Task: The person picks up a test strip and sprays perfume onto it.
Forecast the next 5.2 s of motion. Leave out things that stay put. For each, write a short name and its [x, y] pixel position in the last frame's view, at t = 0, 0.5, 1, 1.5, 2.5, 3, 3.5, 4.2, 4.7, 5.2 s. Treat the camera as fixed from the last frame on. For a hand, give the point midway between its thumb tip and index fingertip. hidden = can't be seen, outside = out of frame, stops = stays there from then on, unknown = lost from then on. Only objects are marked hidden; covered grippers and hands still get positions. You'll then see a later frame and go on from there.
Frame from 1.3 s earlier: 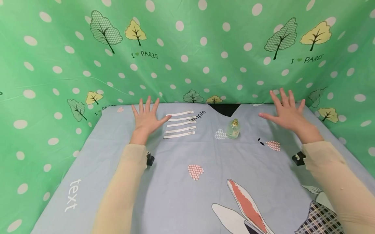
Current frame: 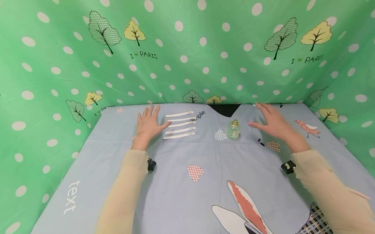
white paper test strip: [179, 136] [179, 136] [179, 136] [179, 136] [179, 136] [179, 136] [179, 136] [181, 134] [180, 130] [178, 122]
left hand: [162, 113] [163, 118] [164, 123] [162, 129] [161, 138] [162, 140] [162, 141] [163, 139] [163, 135] [161, 129]
right hand: [252, 113] [244, 119] [241, 122] [238, 125] [235, 126] stops

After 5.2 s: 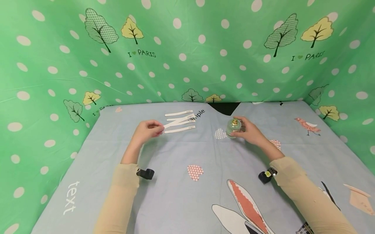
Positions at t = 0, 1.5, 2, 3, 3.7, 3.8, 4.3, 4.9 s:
glass perfume bottle: [234, 127] [233, 121] [235, 119] [230, 121] [220, 121] [218, 121] [214, 123] [213, 123]
white paper test strip: [178, 122] [168, 116] [168, 116] [170, 116] [171, 115] [171, 115] [175, 113] [180, 113]
left hand: [160, 128] [150, 123] [149, 124] [151, 125] [153, 123] [153, 122] [156, 121] [161, 121]
right hand: [232, 126] [230, 123] [233, 114] [227, 114] [214, 116] [212, 117] [207, 119] [206, 120]

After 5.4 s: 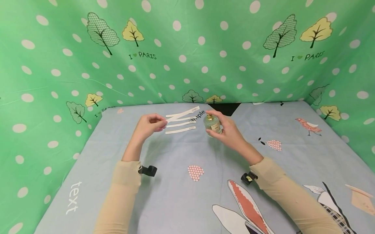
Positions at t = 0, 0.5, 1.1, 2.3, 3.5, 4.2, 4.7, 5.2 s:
glass perfume bottle: [213, 124] [213, 122] [218, 120] [221, 118] stops
white paper test strip: [182, 114] [183, 113] [179, 114] [167, 114] [154, 110] [150, 111] [146, 112] [144, 113]
left hand: [164, 122] [164, 122] [160, 121] [149, 123] [137, 119] [133, 119] [129, 120] [127, 121]
right hand: [205, 121] [205, 119] [211, 115] [214, 115] stops

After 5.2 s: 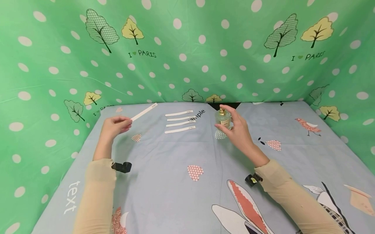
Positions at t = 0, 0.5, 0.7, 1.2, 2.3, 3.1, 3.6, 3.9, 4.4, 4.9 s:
white paper test strip: [144, 112] [143, 113] [143, 114] [144, 121] [143, 125] stops
left hand: [126, 120] [126, 123] [126, 124] [126, 127] [125, 127] [132, 125] [139, 125] [143, 125] [151, 127] [160, 128]

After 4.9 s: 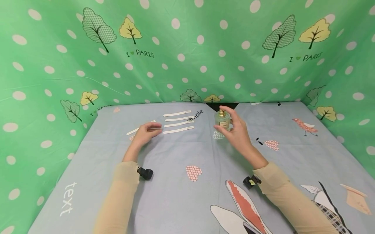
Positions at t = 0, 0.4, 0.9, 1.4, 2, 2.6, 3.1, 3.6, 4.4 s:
white paper test strip: [179, 130] [179, 130] [179, 130] [178, 130] [178, 129] [179, 131] [178, 129] [179, 124] [183, 119]
left hand: [158, 128] [162, 128] [163, 130] [163, 132] [163, 132] [164, 133] [162, 131] [164, 127] [165, 121]

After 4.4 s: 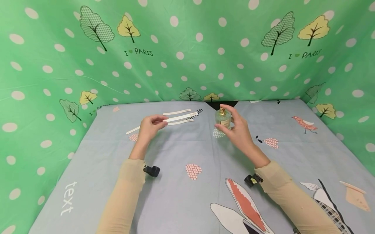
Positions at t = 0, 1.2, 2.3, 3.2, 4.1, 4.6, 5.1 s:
white paper test strip: [182, 117] [184, 112] [189, 111] stops
left hand: [164, 120] [166, 115] [170, 115] stops

